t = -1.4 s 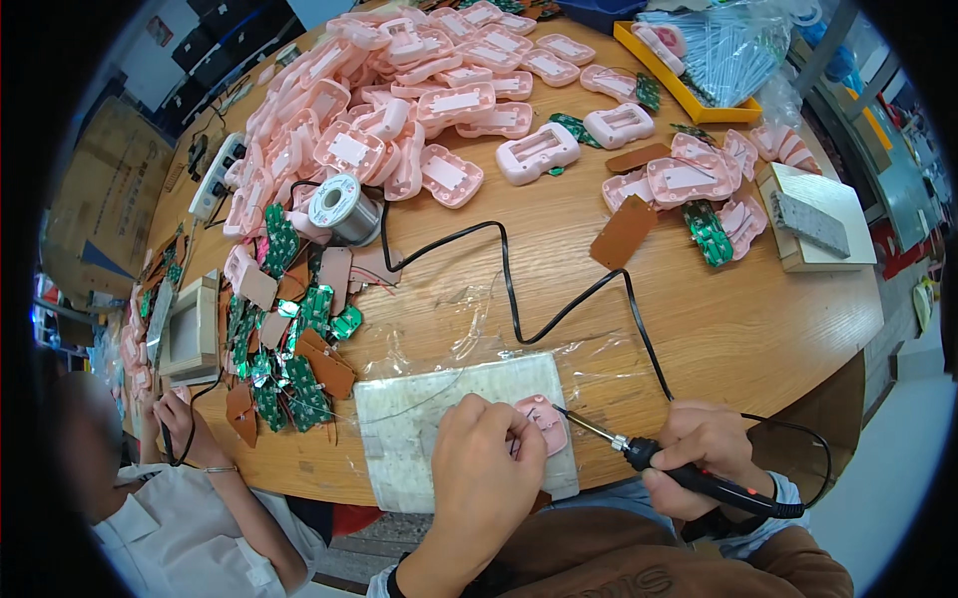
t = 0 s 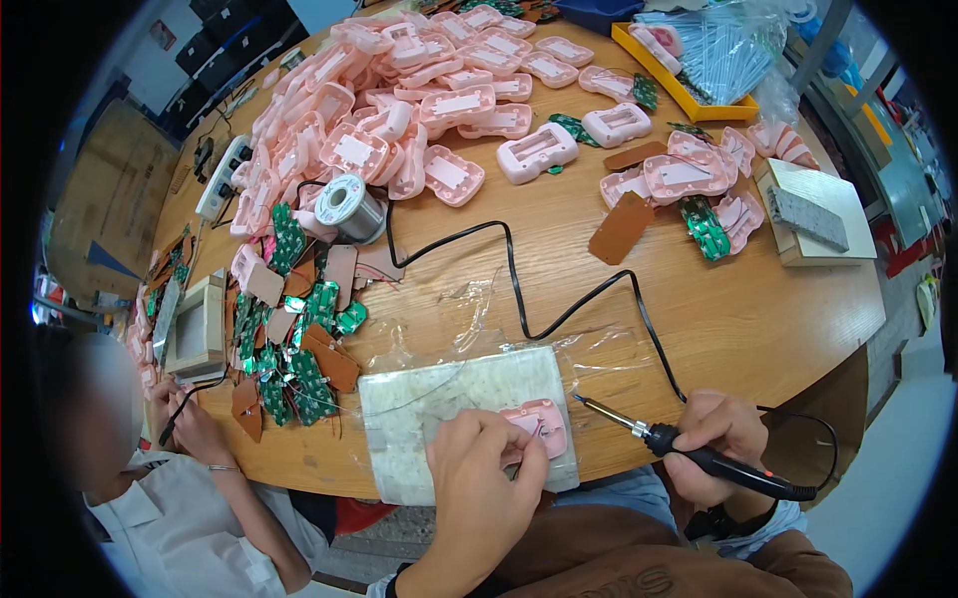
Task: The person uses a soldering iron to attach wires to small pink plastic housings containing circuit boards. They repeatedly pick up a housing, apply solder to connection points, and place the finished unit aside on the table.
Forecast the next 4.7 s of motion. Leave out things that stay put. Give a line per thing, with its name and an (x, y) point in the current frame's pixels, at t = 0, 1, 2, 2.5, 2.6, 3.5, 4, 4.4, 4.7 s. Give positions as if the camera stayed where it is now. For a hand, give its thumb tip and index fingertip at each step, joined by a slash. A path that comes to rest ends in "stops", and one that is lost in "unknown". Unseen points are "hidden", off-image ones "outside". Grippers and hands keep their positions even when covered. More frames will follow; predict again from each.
black-handled soldering iron: (681, 447) (661, 478) (766, 408) (773, 388) (775, 377) (769, 392) (766, 391) (769, 383) (760, 371)
pink plastic housing with wired board: (534, 429) (537, 430) (565, 296) (692, 242) stops
pink plastic housing with wired board: (537, 152) (537, 152) (537, 152) (537, 152) (537, 152) (512, 157) (556, 146) (645, 169) (645, 169)
left hand: (536, 455)/(525, 455) (541, 453)/(531, 455) (580, 342)/(536, 252) (625, 218)/(584, 181) (573, 191)/(546, 150) (492, 135)/(522, 147) (531, 123)/(557, 134) (389, 145)/(342, 120) (362, 163)/(336, 150)
right hand: (661, 462)/(684, 444) (645, 490)/(658, 482) (752, 417)/(780, 401) (770, 397)/(785, 385) (772, 387)/(789, 377) (763, 401)/(782, 382) (763, 399)/(781, 381) (770, 389)/(784, 377) (757, 379)/(775, 361)

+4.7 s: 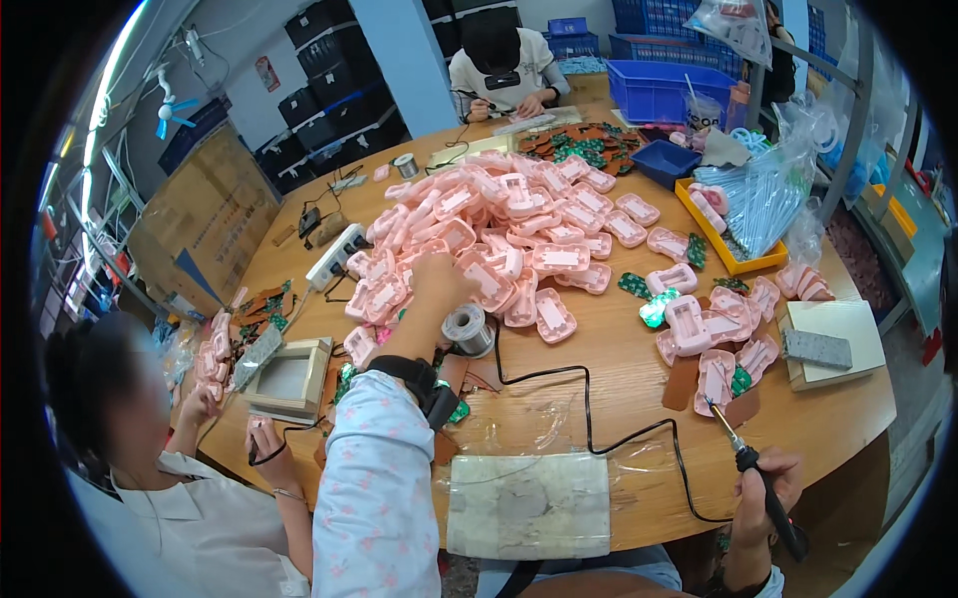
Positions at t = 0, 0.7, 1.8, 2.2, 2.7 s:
black-handled soldering iron: (753, 469) (714, 489) (679, 532) (657, 554) (659, 546)
pink plastic housing with wired board: hidden (549, 535) (574, 523) stops
left hand: (473, 288)/(452, 271) (531, 564)/(522, 526) (564, 535)/(560, 528) stops
right hand: (749, 475)/(766, 462) (707, 496)/(727, 482) (668, 545)/(688, 524) (643, 566)/(652, 555) (647, 557)/(652, 549)

